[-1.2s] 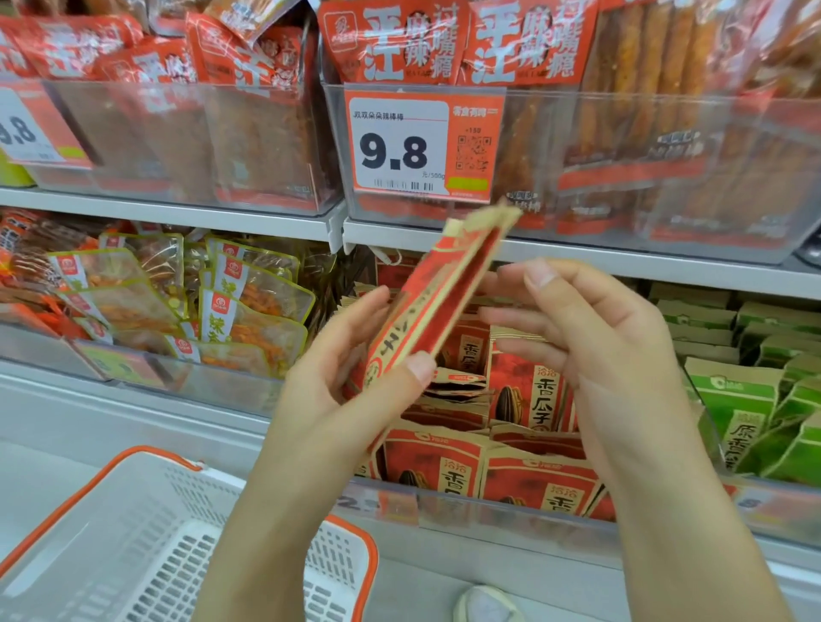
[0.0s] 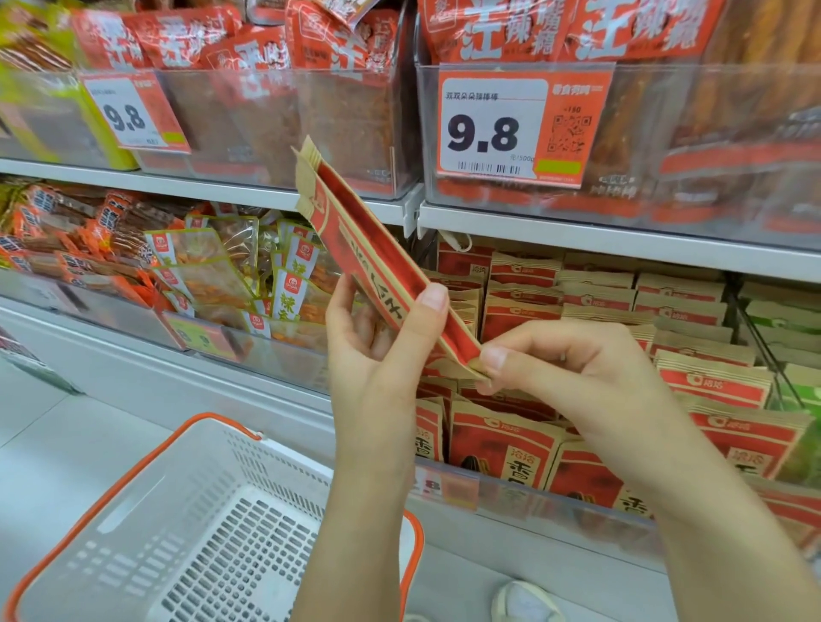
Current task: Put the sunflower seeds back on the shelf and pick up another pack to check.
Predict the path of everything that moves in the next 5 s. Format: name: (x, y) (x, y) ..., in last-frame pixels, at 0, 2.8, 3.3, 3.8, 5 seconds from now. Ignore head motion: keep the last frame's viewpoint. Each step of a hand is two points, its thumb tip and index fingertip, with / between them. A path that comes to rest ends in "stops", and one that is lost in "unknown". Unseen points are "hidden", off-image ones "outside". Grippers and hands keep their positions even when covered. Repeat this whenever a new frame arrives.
red and tan sunflower seed pack: (385, 267) hidden (363, 290) (470, 344) (647, 270)
right hand: (482, 352)/(461, 374) (469, 350)/(438, 367) (439, 379)/(419, 404) (513, 321)/(476, 307) (697, 277)/(716, 252)

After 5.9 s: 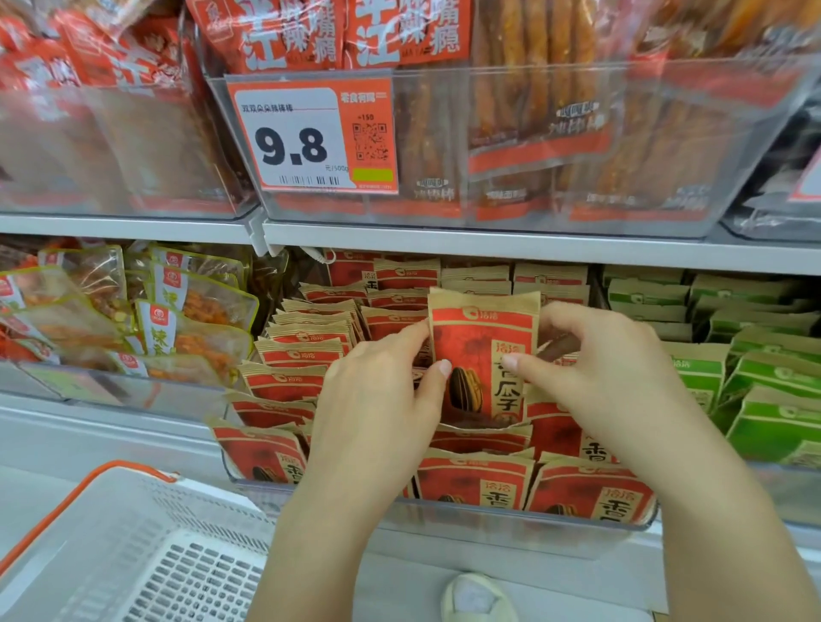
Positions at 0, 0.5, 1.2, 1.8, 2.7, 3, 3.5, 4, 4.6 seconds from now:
red and tan sunflower seed pack: (482, 359) (481, 355) (479, 389) (468, 407) stops
red and tan sunflower seed pack: (481, 440) (481, 440) (481, 440) (481, 440) (470, 411) (478, 381) (417, 321) (355, 329) (304, 354)
left hand: (450, 351)/(453, 316) (404, 339)/(409, 310) (398, 342)/(404, 314) (388, 339)/(404, 311) (416, 340)/(418, 436) (474, 389)/(466, 348) (430, 356)/(416, 307) (326, 294)/(317, 275) (276, 335)/(312, 314)
right hand: (492, 351)/(505, 345) (510, 331)/(519, 337) (497, 339)/(508, 358) (449, 420)/(443, 407) (471, 376)/(477, 387) (468, 322)/(483, 317) (560, 262)/(509, 343) (433, 272)/(406, 290) (362, 320)/(346, 303)

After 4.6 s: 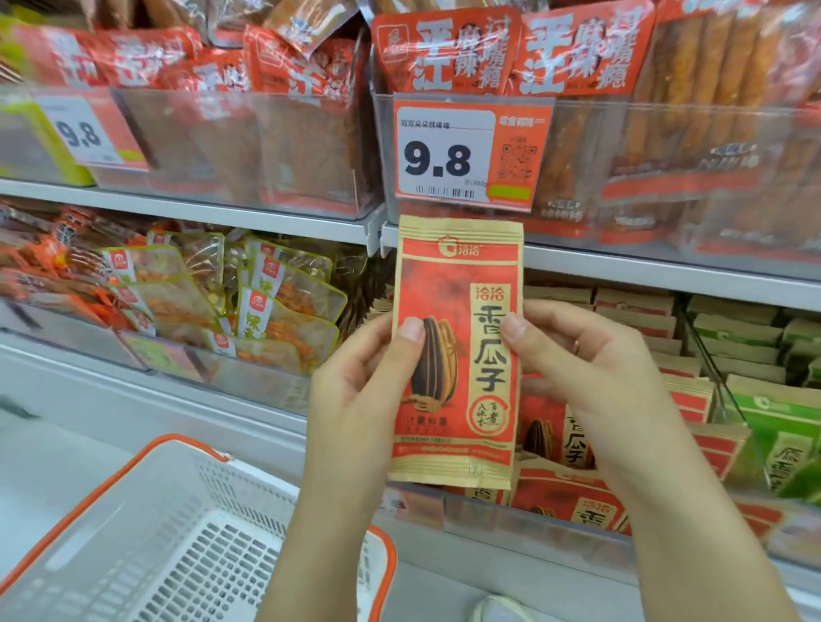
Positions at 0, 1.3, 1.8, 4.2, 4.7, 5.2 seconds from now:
red and tan sunflower seed pack: (455, 351) (475, 346) (473, 318) hidden (466, 363) (485, 369)
left hand: (422, 331)/(443, 315) (454, 414)/(442, 320) (458, 376)/(450, 302) unknown
right hand: (511, 326)/(487, 308) (548, 287)/(521, 295) (558, 274)/(526, 291) (518, 290)/(496, 290) (498, 304)/(491, 296) (540, 294)/(518, 295)

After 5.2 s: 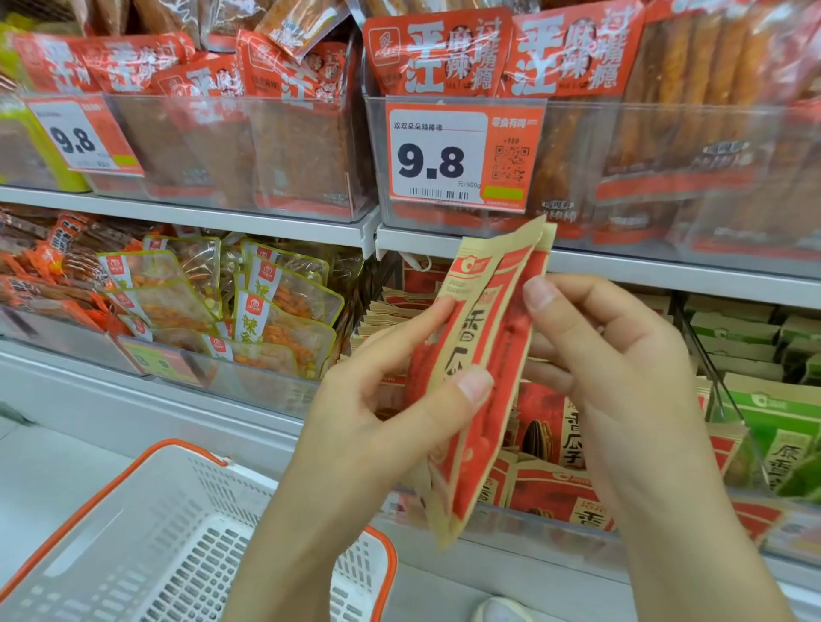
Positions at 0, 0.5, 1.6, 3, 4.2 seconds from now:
red and tan sunflower seed pack: (478, 372) (339, 324) (327, 322) (448, 310) (621, 316)
left hand: (483, 399)/(481, 299) (362, 310)/(342, 292) (335, 304)/(302, 286) (400, 342)/(405, 289) (599, 360)/(591, 317)
right hand: (533, 296)/(511, 297) (435, 371)/(402, 369) (433, 370)/(413, 395) (492, 333)/(466, 301) (651, 346)/(642, 308)

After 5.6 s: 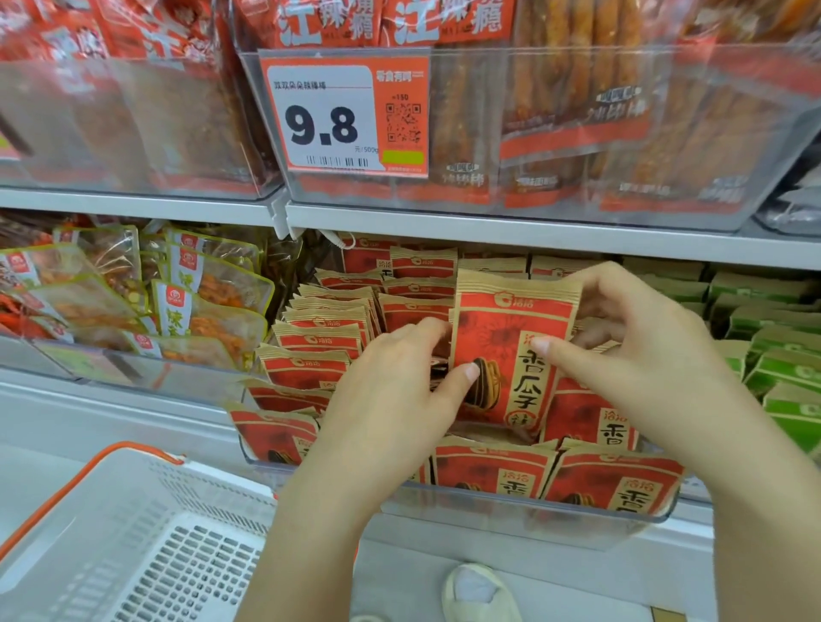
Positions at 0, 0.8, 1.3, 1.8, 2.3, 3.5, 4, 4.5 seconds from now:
red and tan sunflower seed pack: (509, 357) (452, 455) stops
red and tan sunflower seed pack: (490, 472) (507, 448) (492, 318) (394, 275) (348, 279) (357, 342) (367, 337) (212, 280)
left hand: (478, 356)/(469, 327) (503, 395)/(504, 403) (444, 303)/(435, 247) (351, 328)/(360, 284) (311, 315)/(311, 281) (334, 404)/(343, 287) (327, 386)/(338, 277) (201, 291)/(206, 270)
right hand: (526, 336)/(541, 310) (527, 336)/(520, 338) (508, 313)/(489, 279) (380, 341)/(394, 276) (360, 314)/(339, 289) (397, 266)/(380, 267) (410, 263)/(381, 266) (284, 360)/(273, 348)

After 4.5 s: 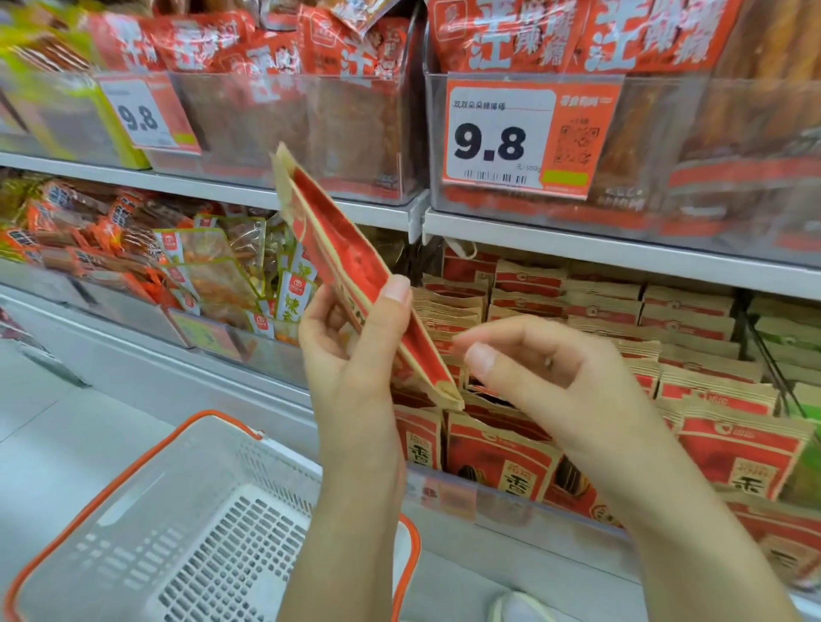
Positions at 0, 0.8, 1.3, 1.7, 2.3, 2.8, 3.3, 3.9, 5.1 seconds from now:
red and tan sunflower seed pack: (363, 276) (366, 283) (362, 296) (471, 311) (485, 311) (483, 303) (500, 343) (501, 350) (379, 273)
left hand: (394, 287)/(361, 267) (399, 296)/(357, 272) (377, 296)/(403, 274) (421, 304)/(479, 296) (461, 318)/(477, 301) (479, 323)/(444, 268) (485, 393)/(474, 301) (474, 391)/(477, 312) (412, 303)/(337, 260)
right hand: (475, 360)/(445, 347) (462, 362)/(434, 379) (449, 391)/(423, 381) (512, 333)/(502, 271) (537, 331)/(514, 288) (508, 340)/(510, 278) (588, 282)/(534, 293) (575, 292)/(546, 298) (446, 371)/(418, 383)

